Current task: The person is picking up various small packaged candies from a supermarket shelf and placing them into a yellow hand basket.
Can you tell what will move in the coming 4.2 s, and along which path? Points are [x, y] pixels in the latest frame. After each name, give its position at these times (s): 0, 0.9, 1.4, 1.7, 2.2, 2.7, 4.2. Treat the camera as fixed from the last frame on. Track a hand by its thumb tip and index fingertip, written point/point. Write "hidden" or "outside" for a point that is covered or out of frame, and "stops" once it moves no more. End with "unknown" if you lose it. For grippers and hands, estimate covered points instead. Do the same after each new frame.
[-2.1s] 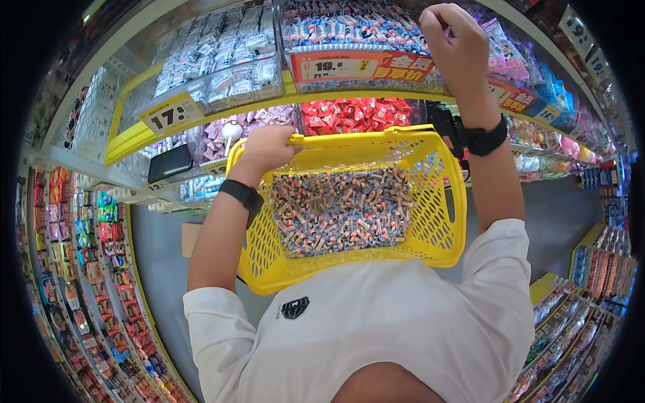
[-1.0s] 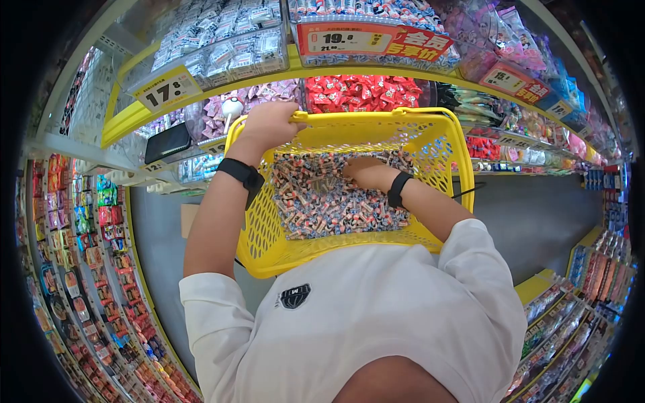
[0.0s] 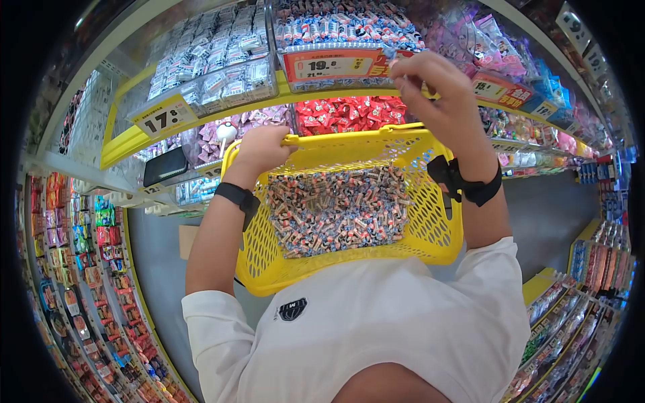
right hand: [399, 83]/[399, 78] [388, 16]/[409, 28] [414, 22]/[421, 32] [363, 139]/[373, 138] [338, 190]/[341, 188] [341, 199]/[333, 194] [391, 14]/[413, 26]

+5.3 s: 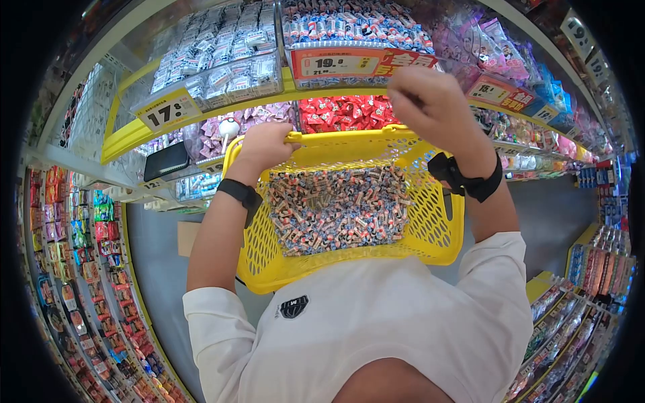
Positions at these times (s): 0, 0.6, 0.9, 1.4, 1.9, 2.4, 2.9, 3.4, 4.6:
small blue-and-pink wrapped candies: hidden hidden hidden hidden [321, 183] [327, 98] [327, 2] outside hidden
right hand: [391, 95]/[398, 95] [337, 188]/[339, 187] [337, 200]/[336, 198] [338, 204]/[333, 197] [330, 195]/[322, 191] [335, 122]/[319, 110] [324, 1]/outside outside outside

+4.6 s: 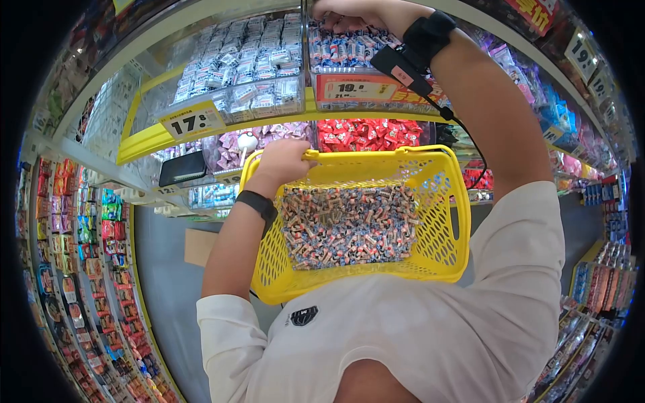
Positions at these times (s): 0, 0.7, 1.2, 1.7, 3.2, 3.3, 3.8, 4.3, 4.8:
small blue-and-pink wrapped candies: hidden hidden hidden hidden [355, 34] [351, 26] [333, 19] [325, 34] hidden
right hand: [320, 8]/[319, 18] [354, 155]/[358, 152] [347, 214]/[350, 213] [356, 218]/[348, 214] [362, 27]/[345, 29] [359, 15]/[343, 19] outside/[337, 13] [316, 26]/[318, 35] [324, 16]/[324, 27]

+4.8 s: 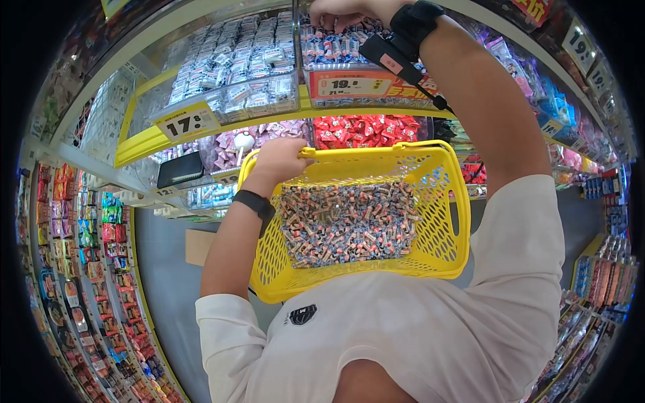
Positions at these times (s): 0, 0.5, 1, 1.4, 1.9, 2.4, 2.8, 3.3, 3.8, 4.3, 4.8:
small blue-and-pink wrapped candies: hidden hidden hidden hidden [343, 203] [340, 119] [370, 47] [352, 9] [325, 22] hidden hidden
right hand: [316, 12]/[317, 23] [349, 63]/[354, 65] [351, 192]/[352, 191] [353, 215]/[356, 215] [347, 205]/[341, 206] [345, 133]/[336, 128] [366, 35]/[354, 39] outside/[340, 2] [315, 16]/[320, 23] [315, 28]/[322, 32] [323, 10]/[332, 18]

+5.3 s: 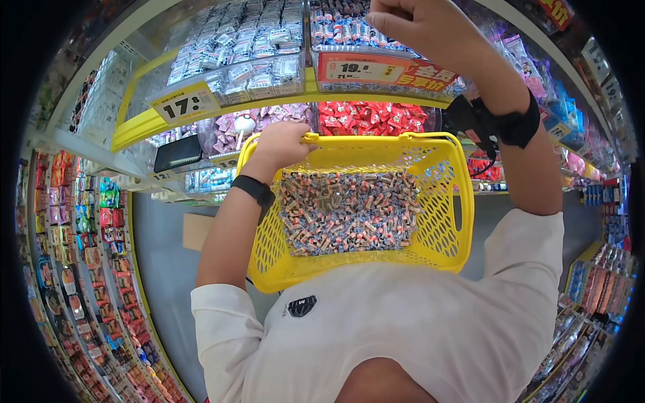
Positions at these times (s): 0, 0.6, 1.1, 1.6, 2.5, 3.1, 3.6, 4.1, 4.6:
small blue-and-pink wrapped candies: hidden hidden hidden [362, 183] [378, 23] outside hidden hidden hidden
right hand: [375, 23]/[389, 30] [362, 178]/[364, 177] [367, 199]/[369, 193] [364, 187]/[362, 186] [374, 10]/[367, 13] outside [329, 7]/[336, 13] [342, 3]/[348, 8] [395, 31]/[407, 35]

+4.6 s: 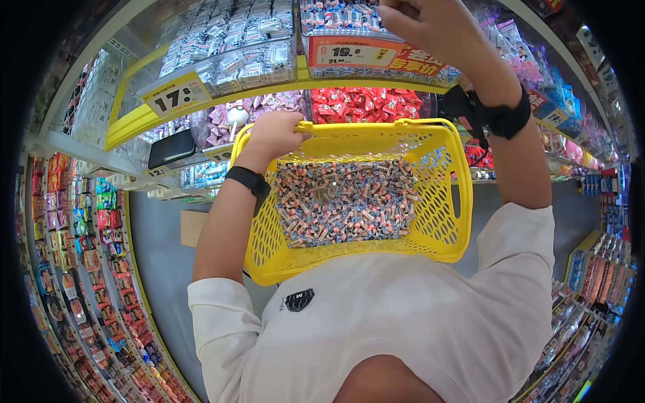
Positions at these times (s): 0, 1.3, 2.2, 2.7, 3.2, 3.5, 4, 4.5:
small blue-and-pink wrapped candies: hidden hidden [379, 165] [377, 60] outside outside outside hidden
right hand: [386, 13]/[399, 18] [379, 180]/[384, 178] [381, 171]/[378, 170] [392, 79]/[381, 77] outside outside outside outside/[344, 1]

